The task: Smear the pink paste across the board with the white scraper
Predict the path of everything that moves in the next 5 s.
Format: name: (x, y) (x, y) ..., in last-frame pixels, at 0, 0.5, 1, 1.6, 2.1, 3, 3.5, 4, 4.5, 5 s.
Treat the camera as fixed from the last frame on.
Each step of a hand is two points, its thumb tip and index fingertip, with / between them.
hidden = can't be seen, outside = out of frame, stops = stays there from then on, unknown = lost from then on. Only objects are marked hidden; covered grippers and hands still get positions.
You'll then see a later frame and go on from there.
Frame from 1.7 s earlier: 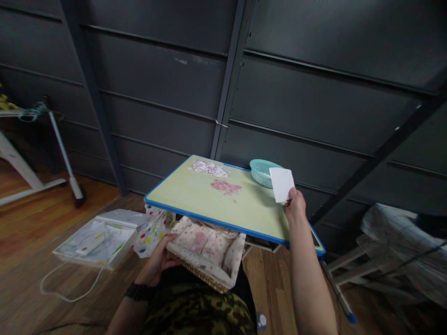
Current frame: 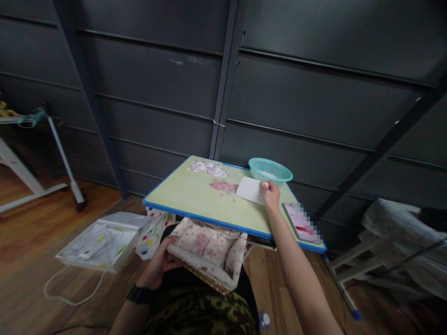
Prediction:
white plastic scraper: (251, 191) (246, 192) (248, 188) (246, 191) (246, 193) (244, 193) (239, 193) (236, 195) (237, 198) (220, 207)
right hand: (262, 181)/(263, 187) (255, 183)/(258, 190) (257, 181)/(258, 188) (255, 183)/(258, 189) (256, 183)/(258, 189) (252, 185)/(257, 191) (247, 185)/(252, 192) (243, 187)/(249, 194) (243, 190)/(250, 196) (226, 199)/(235, 205)

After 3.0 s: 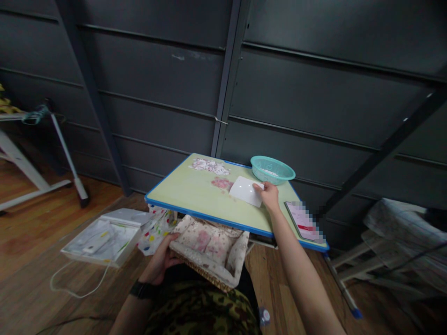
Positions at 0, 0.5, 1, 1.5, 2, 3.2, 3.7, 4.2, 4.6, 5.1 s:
white plastic scraper: (246, 191) (240, 191) (238, 193) (238, 196) (222, 205) (242, 184) (241, 185) (236, 187) (234, 189) (224, 197)
right hand: (253, 183)/(258, 189) (249, 183)/(254, 190) (245, 185)/(250, 192) (244, 188)/(251, 195) (228, 197)/(236, 203) (252, 174)/(253, 181) (251, 176)/(252, 182) (243, 181)/(247, 186) (240, 183)/(245, 187) (230, 192)/(236, 196)

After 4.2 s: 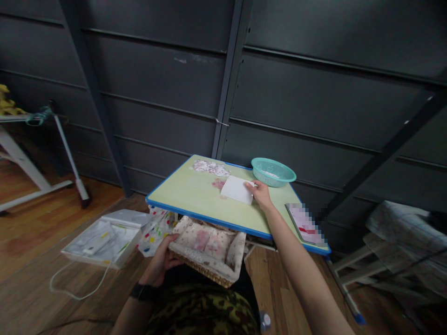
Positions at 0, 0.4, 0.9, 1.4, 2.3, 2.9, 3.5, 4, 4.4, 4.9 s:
white plastic scraper: (237, 189) (235, 191) (225, 199) (217, 206) (253, 183) (254, 186) (254, 187) (253, 186) (252, 186) (249, 188)
right hand: (244, 183)/(248, 187) (241, 184)/(246, 189) (231, 193)/(237, 198) (222, 200)/(231, 203) (267, 178)/(264, 181) (266, 179)/(262, 182) (265, 180)/(261, 182) (264, 179)/(260, 182) (263, 179)/(259, 182) (259, 180)/(256, 182)

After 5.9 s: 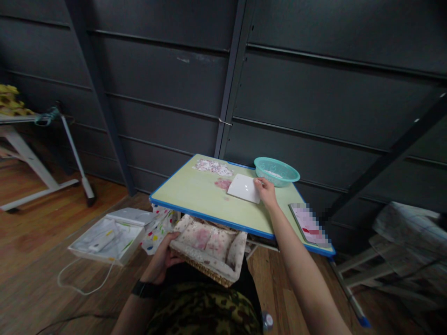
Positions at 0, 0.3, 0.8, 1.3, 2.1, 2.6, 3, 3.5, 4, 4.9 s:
white plastic scraper: (244, 188) (252, 190) (251, 190) (250, 189) (253, 189) (242, 195) (232, 193) (220, 204) (249, 187) (244, 189)
right hand: (255, 180)/(252, 183) (264, 180)/(260, 184) (262, 181)/(259, 184) (260, 180)/(257, 183) (263, 179)/(262, 184) (251, 187)/(252, 192) (241, 185)/(242, 190) (229, 193)/(229, 197) (262, 176)/(259, 183) (254, 178)/(253, 184)

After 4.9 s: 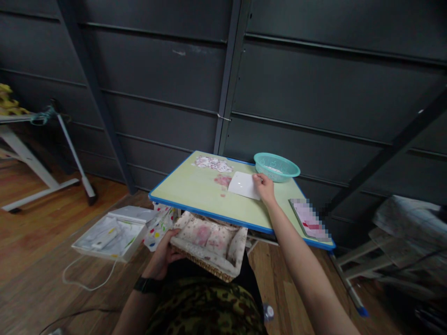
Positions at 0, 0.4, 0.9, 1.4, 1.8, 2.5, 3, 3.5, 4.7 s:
white plastic scraper: (244, 185) (238, 187) (240, 184) (238, 184) (236, 189) (239, 185) (236, 188) (239, 185) (235, 186)
right hand: (254, 174)/(253, 180) (248, 176)/(247, 181) (251, 174)/(248, 178) (248, 176)/(244, 179) (247, 177)/(244, 181) (250, 176)/(247, 178) (247, 179)/(244, 181) (251, 177)/(248, 179) (244, 178)/(243, 182)

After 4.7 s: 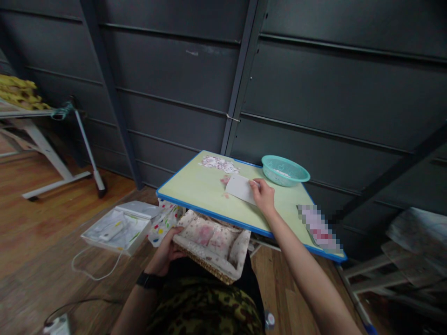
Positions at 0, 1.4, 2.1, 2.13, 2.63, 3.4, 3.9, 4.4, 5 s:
white plastic scraper: (241, 188) (226, 201) (250, 191) (248, 191) (246, 186) (239, 187) (239, 188) (257, 193) (223, 195)
right hand: (251, 180)/(250, 184) (235, 189)/(240, 195) (260, 180)/(260, 187) (258, 180)/(259, 187) (255, 177)/(255, 182) (249, 178)/(248, 183) (250, 184)/(248, 186) (264, 194)/(265, 197) (232, 199)/(229, 199)

